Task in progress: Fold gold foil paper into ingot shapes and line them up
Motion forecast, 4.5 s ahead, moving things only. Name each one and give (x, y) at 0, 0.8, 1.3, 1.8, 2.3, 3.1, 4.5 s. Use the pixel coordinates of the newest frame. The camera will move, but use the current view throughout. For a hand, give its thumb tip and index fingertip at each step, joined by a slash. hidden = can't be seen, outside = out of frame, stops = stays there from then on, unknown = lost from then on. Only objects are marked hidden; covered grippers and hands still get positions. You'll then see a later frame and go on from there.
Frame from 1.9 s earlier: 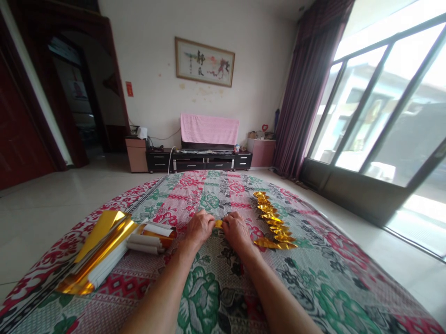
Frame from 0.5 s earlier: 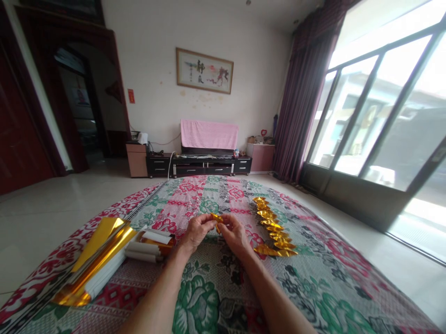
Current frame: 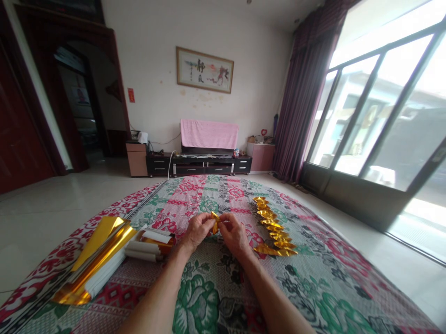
right hand: (220, 223)/(219, 220) (225, 217)/(224, 218) (223, 220)/(223, 219) (224, 217)/(220, 223) (224, 218)/(221, 227) (225, 216)/(220, 224) (219, 223)/(216, 229)

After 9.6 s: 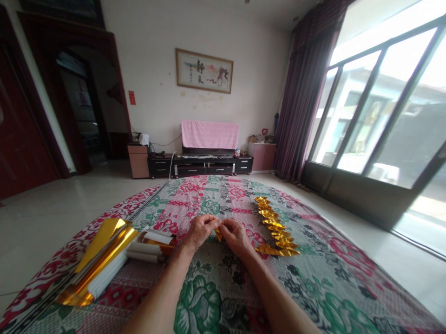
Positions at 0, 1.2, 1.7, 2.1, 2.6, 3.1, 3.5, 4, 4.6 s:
small folded gold foil piece: (218, 232) (221, 223) (218, 224) (218, 224) (219, 226) (217, 229) (219, 230) (219, 222) (217, 218)
right hand: (219, 224)/(218, 229) (223, 220)/(224, 217) (225, 218)/(222, 217) (225, 218)/(223, 218) (224, 218)/(222, 222) (223, 220)/(220, 224) (223, 218)/(221, 228) (224, 218)/(223, 217) (222, 220)/(221, 222)

